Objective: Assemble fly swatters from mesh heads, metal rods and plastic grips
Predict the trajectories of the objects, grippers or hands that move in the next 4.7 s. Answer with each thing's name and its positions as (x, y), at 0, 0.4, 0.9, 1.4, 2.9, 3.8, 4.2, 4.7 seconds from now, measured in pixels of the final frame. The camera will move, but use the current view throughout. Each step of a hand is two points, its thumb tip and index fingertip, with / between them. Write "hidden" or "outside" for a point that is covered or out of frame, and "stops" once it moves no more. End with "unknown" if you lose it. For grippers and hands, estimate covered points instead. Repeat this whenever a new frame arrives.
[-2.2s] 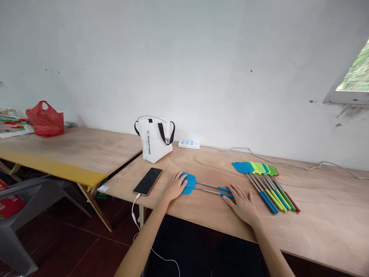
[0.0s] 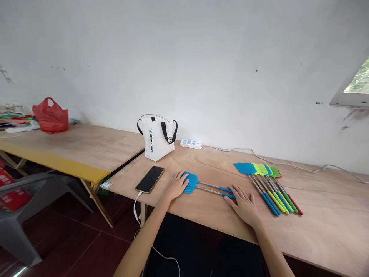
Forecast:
blue telescopic fly swatter: (208, 185) (208, 185) (209, 187) (212, 180) (208, 182) (207, 173) (212, 176) (213, 184)
left hand: (188, 180)/(189, 175) (188, 179)/(189, 175) (189, 179)/(188, 173) (191, 174)/(189, 165) (210, 179)/(213, 183) (167, 154)/(173, 157) (160, 156)/(158, 154) (180, 168)/(176, 170)
right hand: (227, 197)/(227, 188) (227, 197)/(229, 192) (227, 195)/(232, 198) (233, 190)/(235, 192) (218, 194)/(216, 199) (250, 192)/(249, 195) (258, 193)/(257, 194) (244, 194)/(241, 197)

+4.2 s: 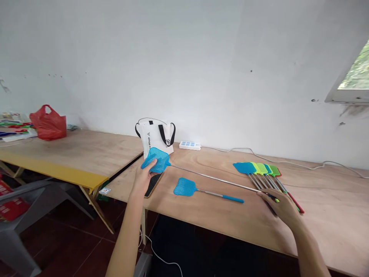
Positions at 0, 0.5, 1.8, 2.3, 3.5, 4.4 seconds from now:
blue telescopic fly swatter: (212, 177) (213, 185) (212, 192) (212, 186) (244, 189) (218, 186)
left hand: (158, 160)/(157, 157) (179, 171)/(175, 173) (201, 182)/(196, 183) (190, 175)/(186, 176) (153, 163)/(151, 162) (183, 171)/(180, 171)
right hand: (259, 193)/(258, 194) (244, 195)/(242, 197) (223, 195)/(223, 200) (235, 193)/(233, 194) (282, 206)/(278, 204) (253, 198)/(251, 201)

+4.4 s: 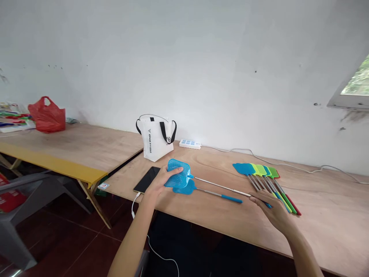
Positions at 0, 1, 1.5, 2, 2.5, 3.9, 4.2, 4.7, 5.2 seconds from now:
blue telescopic fly swatter: (218, 185) (218, 186) (216, 189) (216, 189) (211, 189) (205, 183) stops
blue telescopic fly swatter: (207, 192) (207, 192) (207, 192) (207, 192) hidden (208, 194) (208, 192) (209, 187) (221, 186)
left hand: (183, 169)/(180, 169) (185, 171)/(179, 171) (201, 180)/(197, 180) (202, 179)/(199, 180) (200, 180)/(193, 181) (206, 197)/(205, 196) (207, 193)/(204, 195) (199, 186)/(199, 189) (193, 181)/(187, 184)
right hand: (252, 198)/(249, 201) (252, 198)/(248, 198) (231, 198)/(228, 198) (228, 196)/(225, 199) (220, 196)/(216, 196) (223, 197)/(222, 199) (225, 195)/(223, 197) (232, 193)/(230, 193) (265, 194)/(261, 193)

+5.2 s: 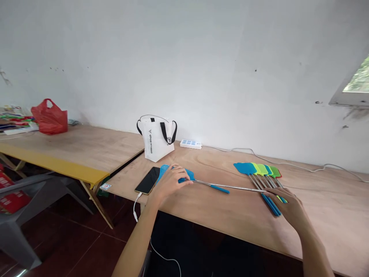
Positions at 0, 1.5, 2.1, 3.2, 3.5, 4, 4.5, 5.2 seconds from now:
blue telescopic fly swatter: (222, 185) (212, 190) (212, 190) (220, 185) (212, 191) (211, 194) (222, 187) (223, 174)
left hand: (194, 181)/(188, 184) (206, 191)/(200, 191) (205, 188)/(202, 190) (198, 179)/(194, 182) (214, 190)/(209, 192) (209, 192)/(200, 195) (200, 185)/(191, 187) (177, 159)/(174, 155)
right hand: (266, 193)/(263, 192) (224, 191)/(223, 194) (225, 192)/(222, 195) (257, 191)/(256, 192) (224, 191)/(222, 197) (219, 195)/(218, 198) (255, 193)/(253, 195) (267, 191)/(267, 191)

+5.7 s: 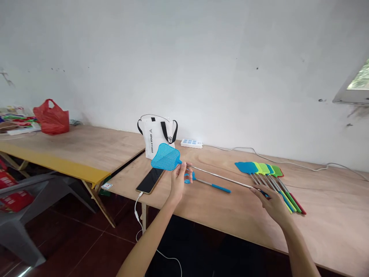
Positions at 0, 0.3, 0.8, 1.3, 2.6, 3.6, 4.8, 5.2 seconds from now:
blue telescopic fly swatter: (204, 182) (204, 182) (204, 182) (204, 182) (210, 180) (209, 182) (206, 177) (213, 186)
blue telescopic fly swatter: (212, 173) (212, 182) (206, 182) (203, 189) (201, 190) (204, 191) stops
left hand: (186, 161)/(190, 166) (213, 181)/(217, 184) (208, 178)/(212, 182) (223, 200)/(219, 213) (212, 190)/(212, 195) (211, 179)/(218, 179) (195, 167)/(200, 172) (213, 179)/(221, 186)
right hand: (253, 189)/(251, 190) (232, 191)/(228, 192) (224, 195)/(222, 191) (222, 196)/(221, 195) (234, 187)/(234, 194) (220, 194)/(217, 189) (226, 192)/(223, 195) (224, 194)/(219, 192)

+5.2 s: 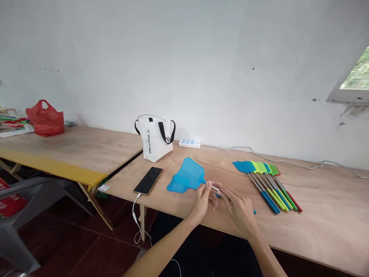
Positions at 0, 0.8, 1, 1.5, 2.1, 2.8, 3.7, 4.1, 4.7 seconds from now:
blue telescopic fly swatter: (211, 186) (211, 185) (207, 182) (203, 182) (200, 188) (217, 177) (250, 177) (243, 178) (243, 178)
blue telescopic fly swatter: (195, 191) (195, 191) (195, 191) (195, 191) (201, 189) (218, 177) (253, 178) (250, 179) (249, 179)
left hand: (211, 179)/(219, 185) (213, 181)/(220, 187) (206, 176)/(214, 182) (216, 186)/(216, 190) (217, 190)/(220, 197) (218, 193)/(218, 193) (221, 196)/(219, 194) (221, 196)/(219, 194) (216, 194)/(216, 189)
right hand: (223, 193)/(217, 192) (221, 193)/(217, 191) (220, 193)/(217, 189) (225, 191)/(222, 191) (221, 197)/(214, 194) (241, 190)/(236, 186) (261, 193)/(262, 193) (255, 193)/(256, 191) (251, 192)/(248, 187)

